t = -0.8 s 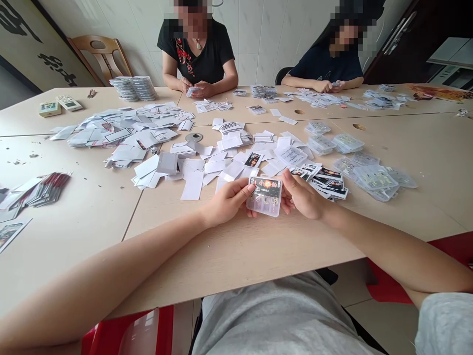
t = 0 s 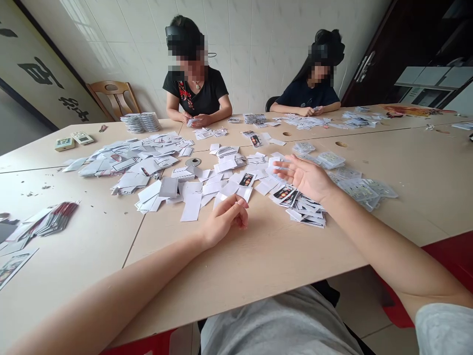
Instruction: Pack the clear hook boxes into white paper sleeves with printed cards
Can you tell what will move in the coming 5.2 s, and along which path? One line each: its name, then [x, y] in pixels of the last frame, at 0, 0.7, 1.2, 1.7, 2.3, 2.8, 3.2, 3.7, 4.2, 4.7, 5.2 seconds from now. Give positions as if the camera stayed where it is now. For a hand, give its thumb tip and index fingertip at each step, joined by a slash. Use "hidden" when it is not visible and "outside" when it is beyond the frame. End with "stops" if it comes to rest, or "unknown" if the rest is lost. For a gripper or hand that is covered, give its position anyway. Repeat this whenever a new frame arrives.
clear plastic hook box: [257, 140] [269, 132] stops
clear plastic hook box: hidden [342, 178] [339, 180] [262, 229] stops
printed card with white border: [247, 179] [247, 179] [247, 179] [247, 179] [250, 175] [256, 195] [256, 194] [261, 200] [253, 209] [256, 211] [247, 189]
left hand: [246, 199]/[245, 210] [260, 240]/[262, 243] [260, 241]/[262, 243] [258, 238]/[265, 227] [244, 181]/[246, 183] [240, 215]/[245, 218] [242, 204]/[236, 203] [253, 208]/[246, 217] [258, 219]/[256, 219] [256, 223]/[260, 219] [242, 197]/[236, 197]
right hand: [289, 155]/[286, 159] [342, 180]/[348, 169] [343, 182]/[344, 173] [269, 196]/[262, 188] [273, 193]/[268, 195] [266, 196]/[267, 200] [269, 194]/[271, 199] [275, 215]/[273, 225] [262, 213]/[257, 211] [259, 224]/[255, 208] [270, 188]/[261, 179]

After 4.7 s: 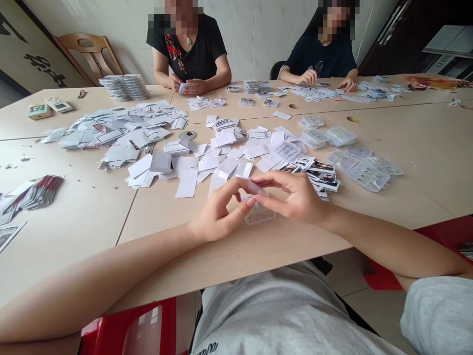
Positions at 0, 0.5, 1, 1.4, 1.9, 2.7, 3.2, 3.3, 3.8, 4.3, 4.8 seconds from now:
printed card with white border: [253, 189] [244, 167] [197, 155] stops
black printed label: hidden hidden [286, 171] [282, 178] [281, 178] [254, 188] [259, 194] [258, 192] [253, 183] stops
white backing paper: hidden hidden hidden hidden hidden hidden [250, 181] [249, 179] [242, 171] [240, 171] [237, 170]
left hand: [253, 201]/[258, 197] [238, 173]/[231, 174] [246, 199]/[254, 178] [244, 196]/[251, 176] [244, 196]/[252, 178] [255, 197]/[251, 197] [245, 186]/[241, 191] [243, 183]/[239, 190] [233, 173]/[229, 179] [231, 173]/[227, 179] [228, 170]/[224, 177]
right hand: [257, 202]/[253, 185] [271, 164]/[260, 154] [289, 160]/[298, 160] [287, 167]/[285, 168] [277, 183]/[278, 175] [261, 196]/[258, 199] [265, 195]/[259, 200] stops

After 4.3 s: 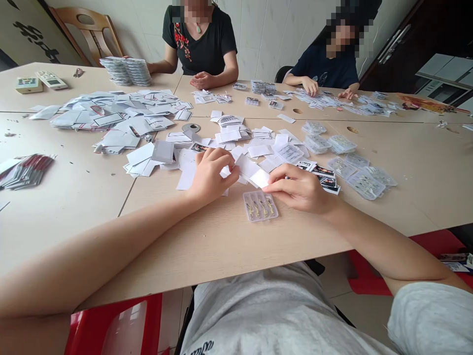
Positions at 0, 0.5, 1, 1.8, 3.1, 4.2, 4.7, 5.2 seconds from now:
black printed label: [259, 178] [259, 178] [258, 178] [257, 182] [271, 192] [281, 164] [264, 178] [265, 178]
left hand: [236, 168]/[231, 174] [233, 166]/[228, 172] [231, 166]/[227, 171] [232, 167]/[229, 172] [230, 169]/[228, 173] [260, 225]/[266, 200] [264, 188]/[247, 192] [258, 181]/[248, 195]
right hand: [272, 192]/[265, 195] [273, 192]/[265, 195] [274, 192]/[267, 195] [275, 193]/[265, 198] [276, 192]/[271, 195] [282, 167]/[280, 164] [268, 179]/[263, 175] [273, 174]/[269, 164]

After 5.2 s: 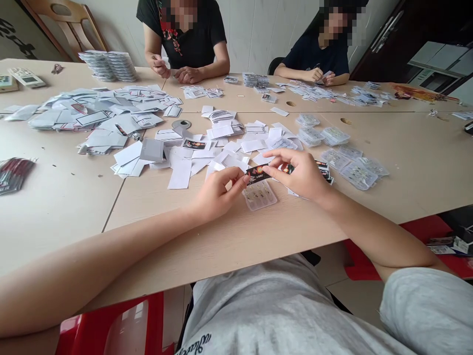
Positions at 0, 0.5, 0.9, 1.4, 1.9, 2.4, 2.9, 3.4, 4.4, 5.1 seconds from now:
clear plastic hook box: [259, 195] [259, 194] [251, 180] [249, 183] stops
black printed label: [258, 174] [275, 165] [267, 171] [253, 175] stops
left hand: [251, 177]/[241, 191] [260, 208]/[246, 185] [245, 194]/[243, 168] [259, 187]/[240, 179] [244, 172]/[233, 181] [241, 171]/[236, 180] [243, 174]/[236, 183] stops
right hand: [265, 169]/[262, 159] [275, 166]/[277, 174] [269, 173]/[263, 174] [257, 177]/[259, 182] [257, 174]/[262, 181] [258, 174]/[268, 182] [260, 173]/[268, 183] [262, 174]/[270, 184] stops

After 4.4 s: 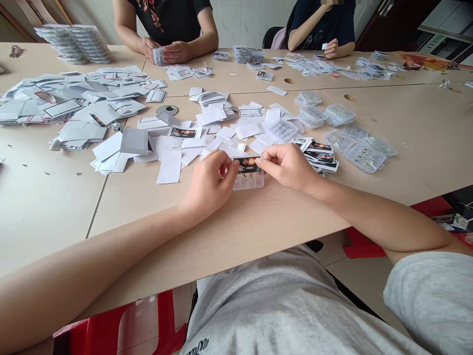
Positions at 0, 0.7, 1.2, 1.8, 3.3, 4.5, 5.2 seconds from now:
clear plastic hook box: [248, 175] [248, 175] [246, 171] [236, 178] [249, 183] [255, 69] [255, 69]
black printed label: [248, 165] [248, 165] [246, 159] [236, 167] [252, 172] [252, 68] [252, 68]
clear plastic hook box: hidden hidden hidden hidden hidden [287, 124] [260, 194]
left hand: [235, 165]/[228, 176] [236, 165]/[229, 176] [233, 158]/[224, 171] [248, 158]/[240, 170] [249, 172]/[245, 180] [239, 189]/[250, 179] [252, 214]/[267, 196]
right hand: [258, 164]/[269, 172] [259, 164]/[271, 172] [255, 158]/[288, 163] [246, 168]/[280, 171] [250, 163]/[256, 185] [276, 134]/[279, 121] [277, 168]/[282, 155]

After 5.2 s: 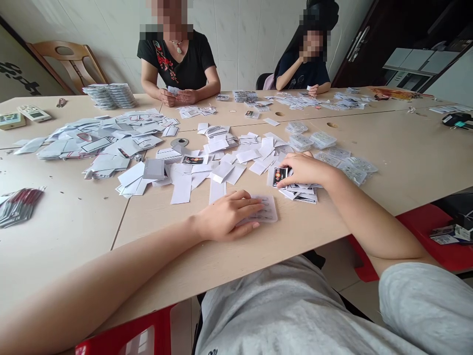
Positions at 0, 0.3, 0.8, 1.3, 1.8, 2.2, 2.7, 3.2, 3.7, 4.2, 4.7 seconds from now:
clear plastic hook box: [262, 209] [264, 221] stops
black printed label: [279, 177] [279, 173] [277, 170] [251, 171] [246, 178] [254, 173] [258, 172] [265, 166] [266, 162] [243, 182] [247, 195]
left hand: [256, 226]/[268, 210] [260, 244]/[267, 226] [252, 203]/[258, 207] [250, 188]/[247, 192] [242, 187]/[241, 192] [238, 188]/[232, 194] [236, 189]/[230, 194] [236, 188]/[235, 191] [235, 176]/[224, 161] [248, 187]/[242, 195] [249, 202]/[243, 208]
right hand: [276, 186]/[280, 174] [274, 183]/[276, 172] [277, 172]/[278, 176] [257, 175]/[255, 178] [257, 178]/[255, 180] [261, 169]/[258, 173] [266, 164]/[267, 172] [271, 156]/[272, 160] [273, 153]/[274, 159] [249, 199]/[244, 193] [251, 190]/[255, 192]

